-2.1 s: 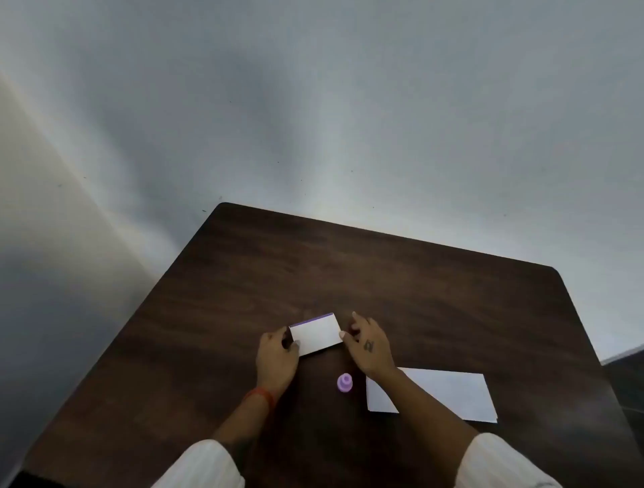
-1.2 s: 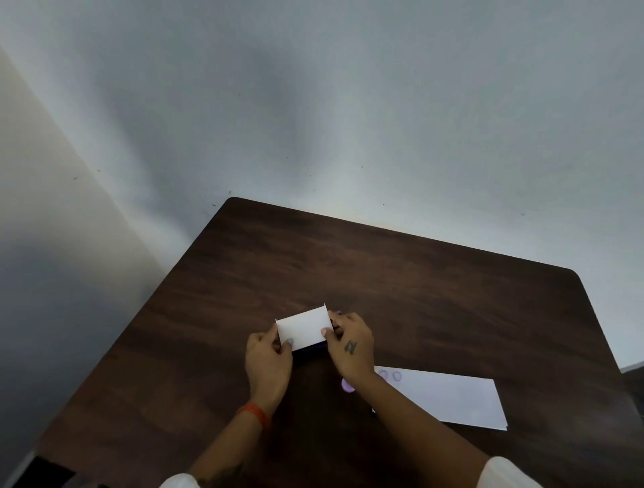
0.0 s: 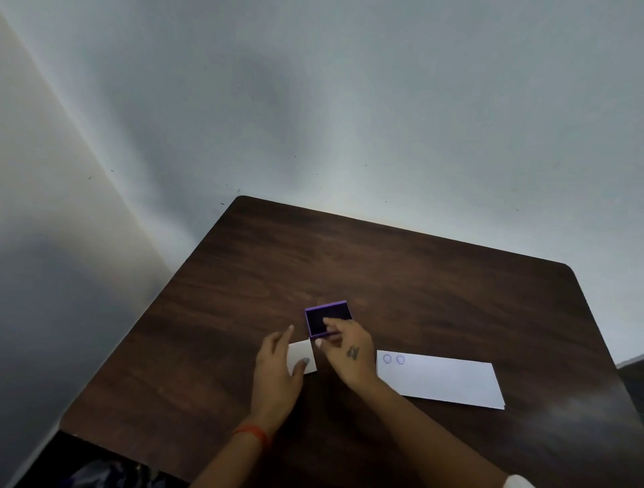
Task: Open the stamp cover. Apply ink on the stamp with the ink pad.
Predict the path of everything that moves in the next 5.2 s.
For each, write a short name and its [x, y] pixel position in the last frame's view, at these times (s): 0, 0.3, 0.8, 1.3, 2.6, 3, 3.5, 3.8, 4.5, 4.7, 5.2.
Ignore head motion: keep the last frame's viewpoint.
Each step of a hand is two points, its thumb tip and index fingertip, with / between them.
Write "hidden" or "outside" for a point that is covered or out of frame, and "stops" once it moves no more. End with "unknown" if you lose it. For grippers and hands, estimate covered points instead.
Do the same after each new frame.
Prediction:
small lilac stamp: [356, 365] [356, 365] [357, 363] [366, 350] [373, 350] [376, 350] [383, 343] [388, 344] [387, 334] [384, 331] [369, 320]
round lilac stamp cover: [355, 371] [355, 371] [355, 368] [357, 355] [362, 352] [363, 352] [357, 360] [358, 369] stops
left hand: [304, 358]/[289, 322] [354, 379]/[343, 330] [352, 366]/[355, 358] [361, 358]/[362, 345] [368, 354]/[364, 340] [369, 352]/[365, 339] [362, 365]/[361, 346] [362, 375]/[365, 362] [335, 340]/[330, 319] [318, 331]/[312, 308] [318, 334]/[306, 302]
right hand: [318, 340]/[325, 317] [349, 354]/[363, 327] [352, 365]/[354, 363] [356, 348]/[360, 348] [364, 348]/[366, 344] [367, 349]/[366, 342] [388, 348]/[382, 340] [393, 354]/[385, 342] [393, 337]/[387, 327] [388, 335]/[383, 323] [374, 330]/[369, 314]

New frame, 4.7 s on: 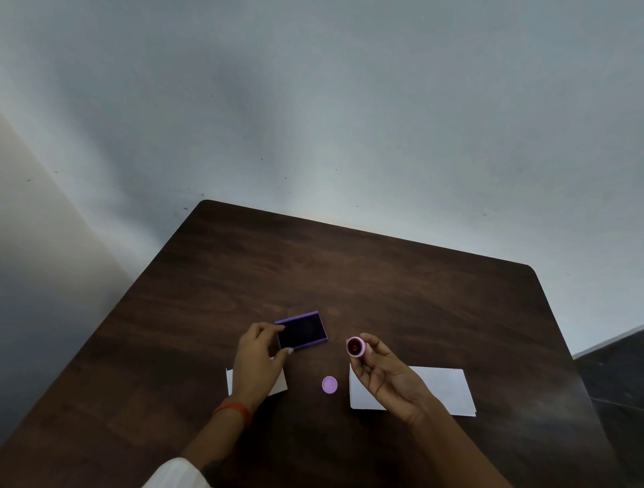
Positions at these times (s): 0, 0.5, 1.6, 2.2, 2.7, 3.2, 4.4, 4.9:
purple ink pad: [301, 331] [300, 330] [297, 343] [297, 344] [303, 343] [299, 343] [295, 342] [297, 347]
small lilac stamp: [356, 347] [341, 336] [306, 338] [304, 340] [310, 333] hidden hidden [301, 339]
left hand: [289, 347]/[282, 323] [289, 349]/[276, 315] [302, 359]/[292, 323] stops
right hand: [360, 351]/[355, 338] [346, 346]/[341, 329] [308, 333]/[305, 328] [303, 337]/[300, 327] [311, 325]/[307, 325] [307, 346]/[307, 325] [300, 347]/[295, 323] [301, 339]/[296, 322]

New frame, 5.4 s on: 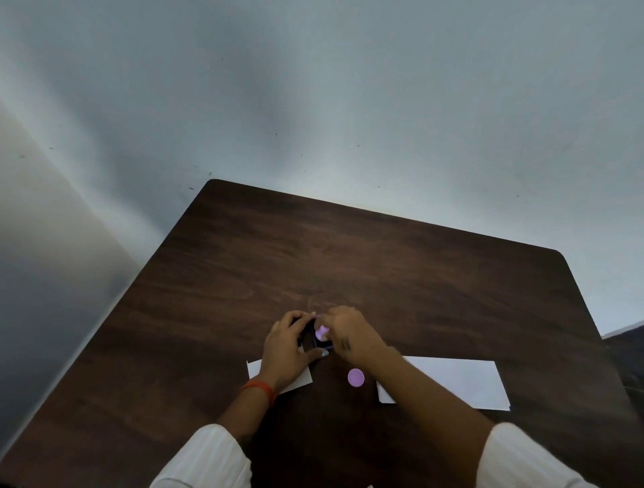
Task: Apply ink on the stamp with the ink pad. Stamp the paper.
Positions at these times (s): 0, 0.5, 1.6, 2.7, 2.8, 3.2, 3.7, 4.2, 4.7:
purple ink pad: [319, 337] [321, 328] [341, 329] [334, 327] stops
small lilac stamp: [323, 333] [321, 335] [441, 348] [427, 358] [424, 361] [417, 362] [414, 363] stops
left hand: [326, 349]/[314, 310] [324, 347]/[314, 310] [346, 349]/[334, 309] [400, 386]/[391, 344] stops
right hand: [326, 327]/[323, 324] [322, 334]/[315, 314] [443, 355]/[432, 344] [424, 356]/[422, 349] [422, 361]/[419, 352] [417, 370]/[411, 351] [417, 369]/[410, 351] [410, 372]/[407, 349] [410, 377]/[409, 354]

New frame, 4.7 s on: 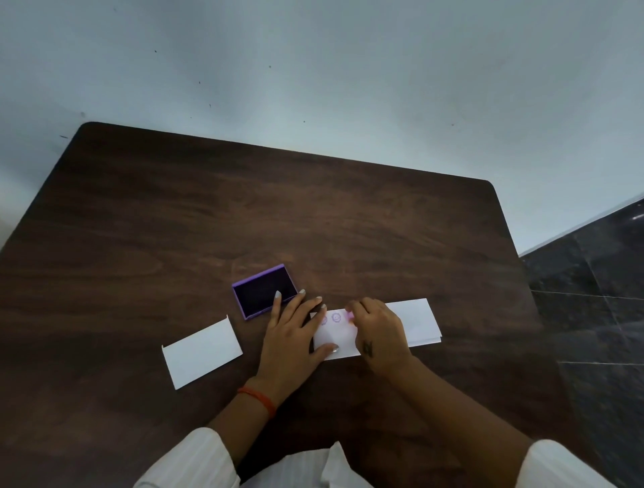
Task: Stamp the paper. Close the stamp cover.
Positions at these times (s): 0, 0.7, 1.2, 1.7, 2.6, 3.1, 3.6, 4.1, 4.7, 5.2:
small lilac stamp: [350, 316] [389, 299] [387, 338] [378, 347] [324, 353] [318, 355] [314, 359] [313, 355] [308, 324] [299, 332]
round lilac stamp cover: [291, 342] [291, 342] [291, 342] [291, 343] [304, 350] [303, 358] [298, 358] [300, 356] [301, 327] [298, 338]
left hand: [337, 339]/[325, 299] [338, 339]/[328, 295] [300, 358]/[287, 317] [298, 348]/[292, 327] [311, 359]/[308, 327] [311, 368]/[308, 342] [306, 369]/[302, 346] [306, 362]/[302, 343] [300, 339]/[299, 317] [285, 345]/[290, 317]
right hand: [348, 328]/[346, 306] [387, 299]/[387, 291] [391, 343]/[383, 337] [384, 355]/[372, 345] [317, 351]/[317, 339] [308, 356]/[310, 343] [304, 365]/[307, 343] [302, 357]/[305, 346] [303, 331]/[299, 319] [287, 329]/[293, 327]

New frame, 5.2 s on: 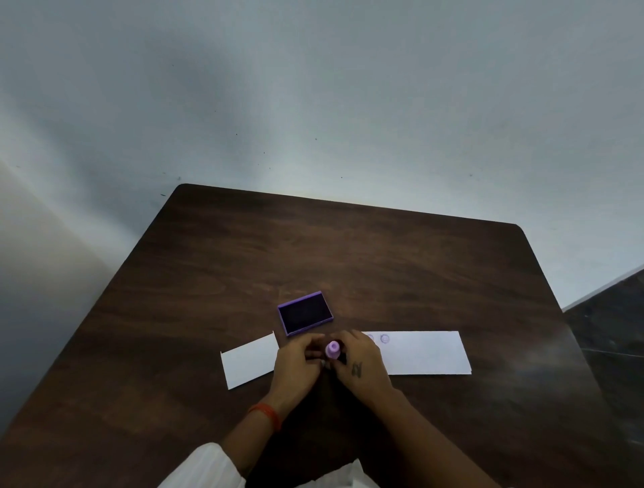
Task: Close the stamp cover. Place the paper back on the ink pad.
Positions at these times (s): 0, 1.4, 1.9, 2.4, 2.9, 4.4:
small white paper card: [250, 360] [262, 360] [301, 309] [309, 313] stops
left hand: [321, 359]/[326, 335] [243, 364]/[225, 346] [275, 322]/[263, 298] [285, 321]/[279, 305] [283, 325]/[276, 308] [282, 318]/[275, 311]
right hand: [323, 343]/[328, 345] [280, 359]/[283, 345] [325, 309]/[327, 295] [330, 310]/[332, 300] [327, 312]/[330, 302] [322, 306]/[325, 296]

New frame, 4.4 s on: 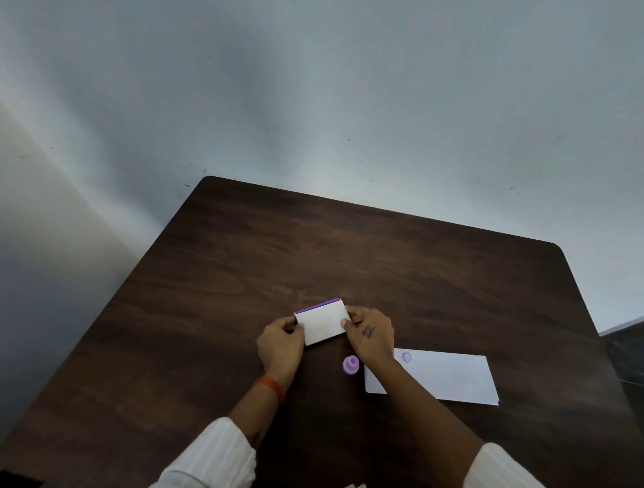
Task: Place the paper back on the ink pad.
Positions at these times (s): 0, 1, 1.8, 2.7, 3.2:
left hand: [300, 325]/[293, 316] [303, 326]/[298, 319] [306, 321]/[305, 325] stops
right hand: [342, 316]/[346, 305] [347, 318]/[351, 311] [344, 315]/[355, 314] [349, 312]/[356, 309] [351, 311]/[356, 309]

